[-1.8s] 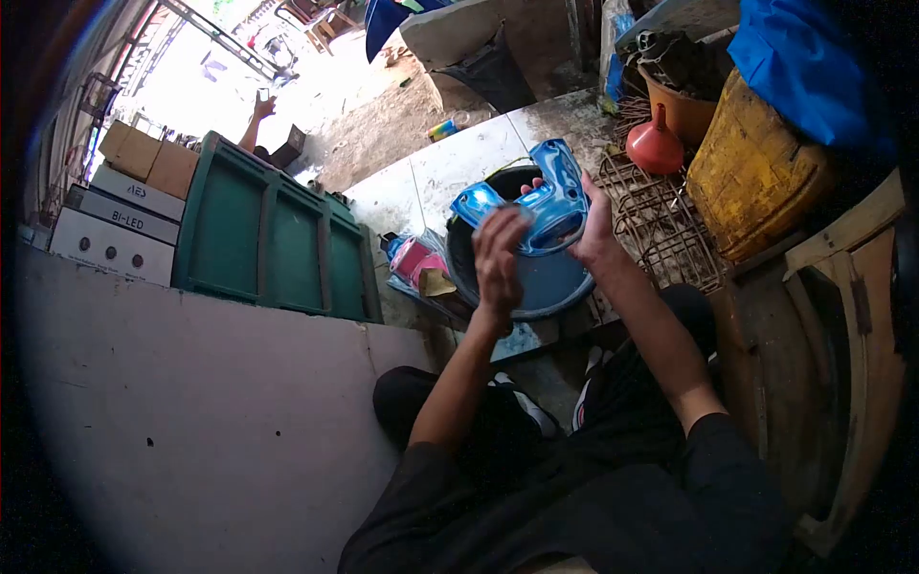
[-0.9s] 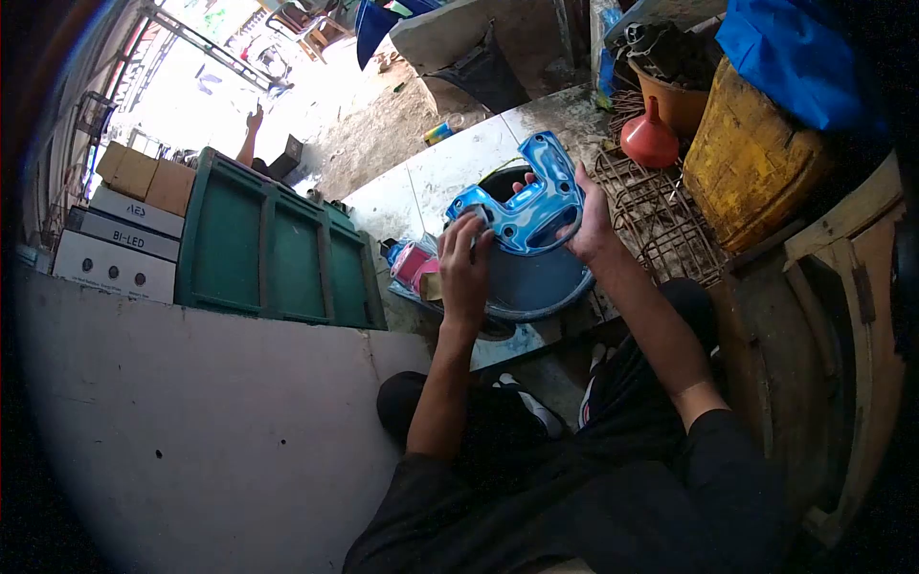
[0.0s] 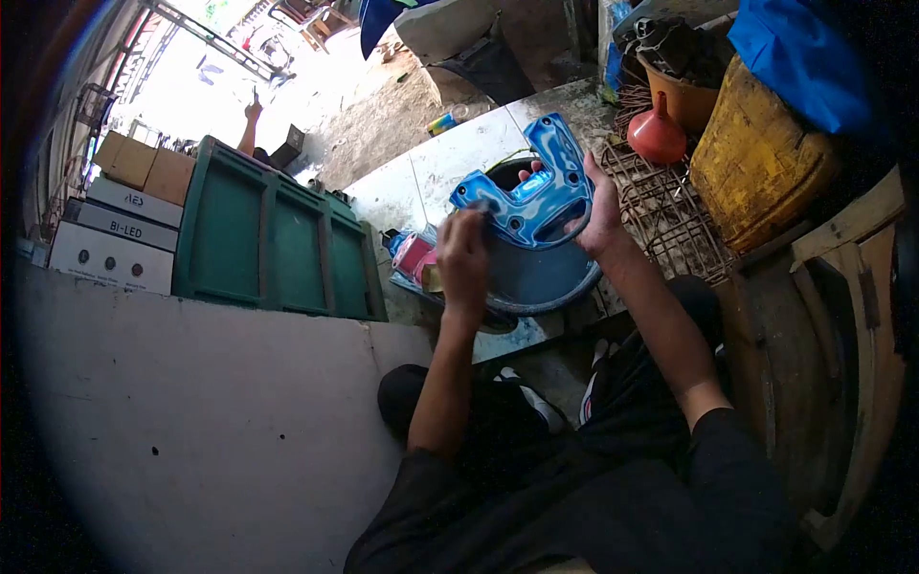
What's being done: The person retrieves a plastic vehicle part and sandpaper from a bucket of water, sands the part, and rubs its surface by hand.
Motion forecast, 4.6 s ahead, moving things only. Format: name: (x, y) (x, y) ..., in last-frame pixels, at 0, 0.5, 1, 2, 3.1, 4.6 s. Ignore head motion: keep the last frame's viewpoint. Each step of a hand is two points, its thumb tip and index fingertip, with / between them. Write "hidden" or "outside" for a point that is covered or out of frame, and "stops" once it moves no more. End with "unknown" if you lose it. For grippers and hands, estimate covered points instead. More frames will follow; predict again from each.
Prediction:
blue swirl-patterned plastic vehicle part: (537, 198) (532, 205) (524, 217) (516, 242) (542, 235) (457, 249)
small gray piece of sandpaper: (477, 210) (451, 202) hidden hidden hidden hidden
left hand: (475, 222)/(478, 216) (472, 215)/(455, 203) (452, 210)/(441, 197) (480, 228)/(471, 201) (523, 288)/(513, 242) (526, 266)/(456, 229)
right hand: (588, 153)/(540, 154) (582, 154)/(531, 160) (567, 158)/(516, 170) (528, 158)/(503, 170) (557, 170)/(538, 171) (457, 213)/(449, 210)

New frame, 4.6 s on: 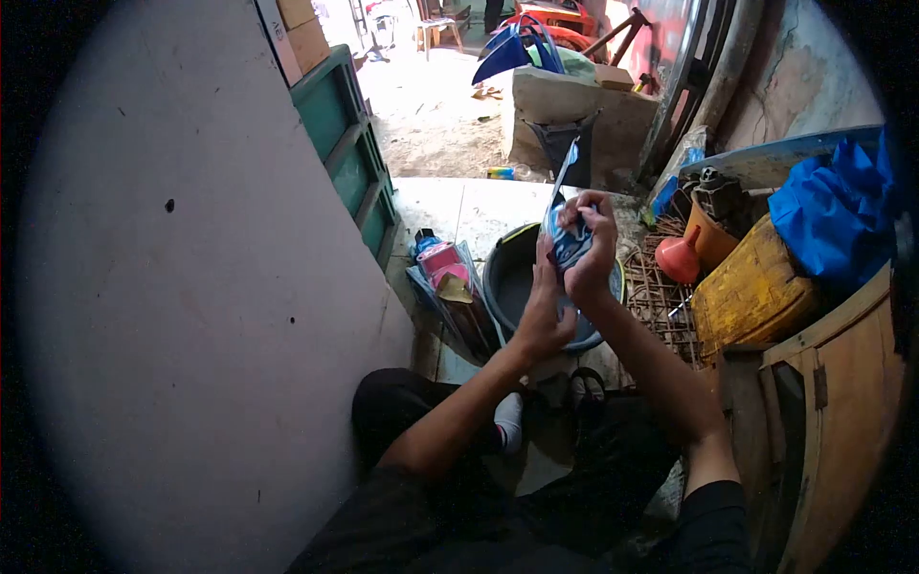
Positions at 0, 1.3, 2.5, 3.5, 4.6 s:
blue swirl-patterned plastic vehicle part: (567, 240) (587, 256) (613, 261) (612, 252) (604, 261)
left hand: (574, 294)/(536, 240) (553, 273)/(565, 235) (591, 314)/(599, 255) (623, 351)/(636, 303) (605, 333)/(609, 285)
right hand: (584, 214)/(577, 210) (608, 185)/(596, 177) (667, 210)/(651, 222) (667, 216)/(655, 223) (648, 218)/(635, 229)

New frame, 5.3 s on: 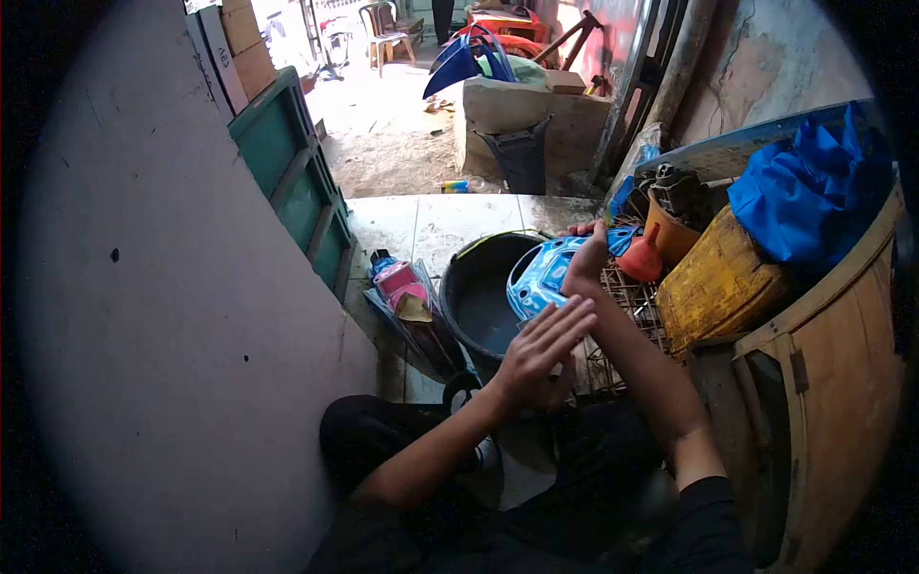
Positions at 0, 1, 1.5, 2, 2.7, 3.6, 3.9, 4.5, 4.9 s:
left hand: (564, 348)/(579, 303) (554, 346)/(568, 296) (542, 326)/(530, 272) unknown
right hand: (600, 217)/(586, 228) (602, 214)/(587, 229) (587, 218)/(576, 229) (599, 210)/(589, 222) (592, 207)/(579, 218) (594, 200)/(573, 212) (593, 202)/(574, 216) (605, 199)/(589, 212) (611, 200)/(594, 212)

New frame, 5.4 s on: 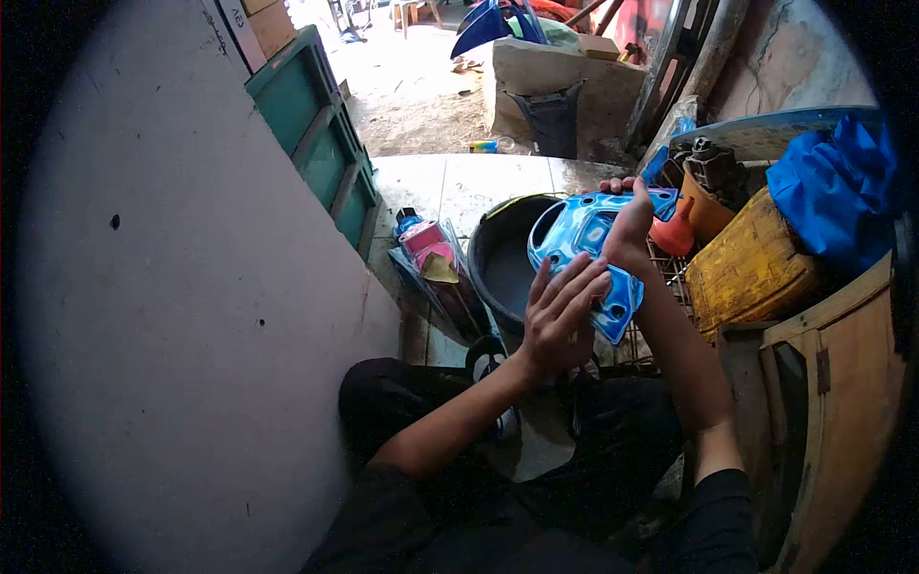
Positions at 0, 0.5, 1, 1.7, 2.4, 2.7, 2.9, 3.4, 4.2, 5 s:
blue swirl-patterned plastic vehicle part: (592, 230) (597, 232) (600, 233) (601, 222) (604, 226) (605, 229) (601, 233) (596, 223) (602, 235) (610, 235)
small gray piece of sandpaper: (592, 301) (559, 248) (556, 287) (566, 305) (610, 285) (602, 277) (600, 277) (595, 275) hidden hidden
left hand: (603, 310)/(600, 272) (564, 272)/(566, 239) (578, 286)/(581, 229) (592, 294)/(583, 236) (596, 328)/(610, 278) (596, 326)/(598, 272) (586, 314)/(580, 260) (590, 317)/(597, 264) (590, 304)/(587, 253) (588, 294)/(580, 255)
right hand: (638, 175)/(624, 184) (635, 175)/(627, 182) (638, 173)/(630, 184) (644, 168)/(634, 179) (651, 166)/(639, 181) (660, 171)/(644, 180) (656, 172)/(640, 180) (648, 171)/(630, 176) (669, 180)/(650, 179) (606, 178)/(616, 179)

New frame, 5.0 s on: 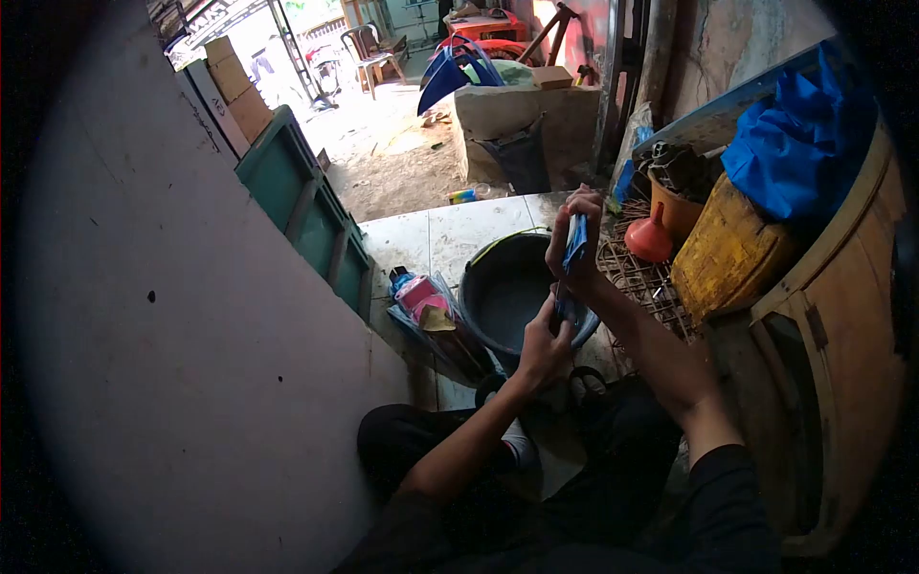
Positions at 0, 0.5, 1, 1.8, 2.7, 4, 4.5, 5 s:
small gray piece of sandpaper: hidden hidden hidden (533, 255) hidden (553, 335) (541, 328) (535, 326)
left hand: (569, 316)/(555, 283) (577, 320)/(558, 285) (567, 315)/(550, 277) (539, 291)/(549, 258) (555, 302)/(567, 269) (560, 318)/(566, 289) (555, 313)/(556, 279) (551, 304)/(550, 277)
right hand: (559, 208)/(567, 208) (581, 197)/(582, 201) (608, 188)/(598, 192) (620, 194)/(602, 207) (617, 201)/(597, 213) (619, 203)/(597, 218) (611, 207)/(587, 223) (608, 209)/(588, 224)

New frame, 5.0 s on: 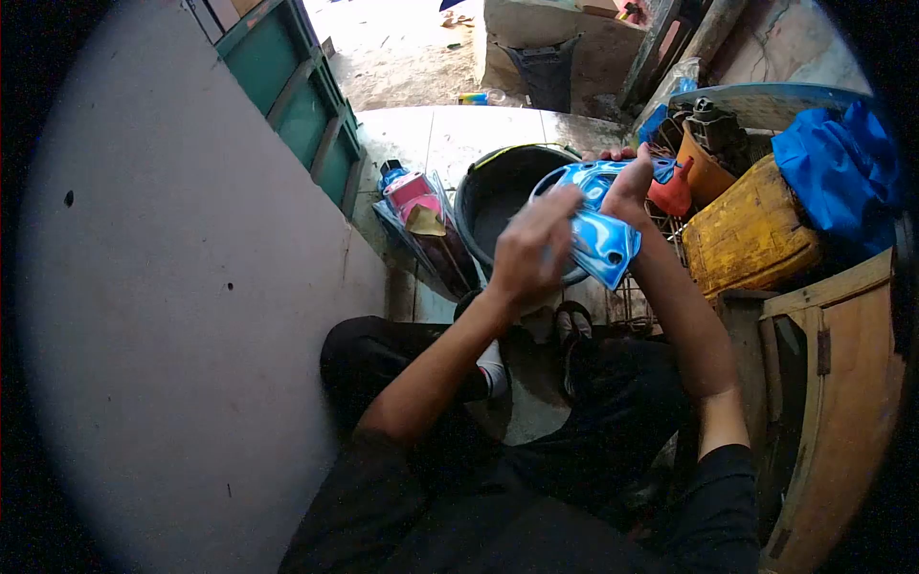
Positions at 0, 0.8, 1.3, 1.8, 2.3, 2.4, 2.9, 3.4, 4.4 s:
small gray piece of sandpaper: (549, 253) hidden hidden hidden hidden hidden (566, 266) hidden hidden
left hand: (574, 231)/(577, 199) (601, 280)/(616, 229) (562, 221)/(559, 189) (585, 261)/(599, 211) (563, 223)/(560, 187) (567, 226)/(563, 187) (572, 281)/(590, 212) (556, 214)/(559, 181) (580, 225)/(582, 191)

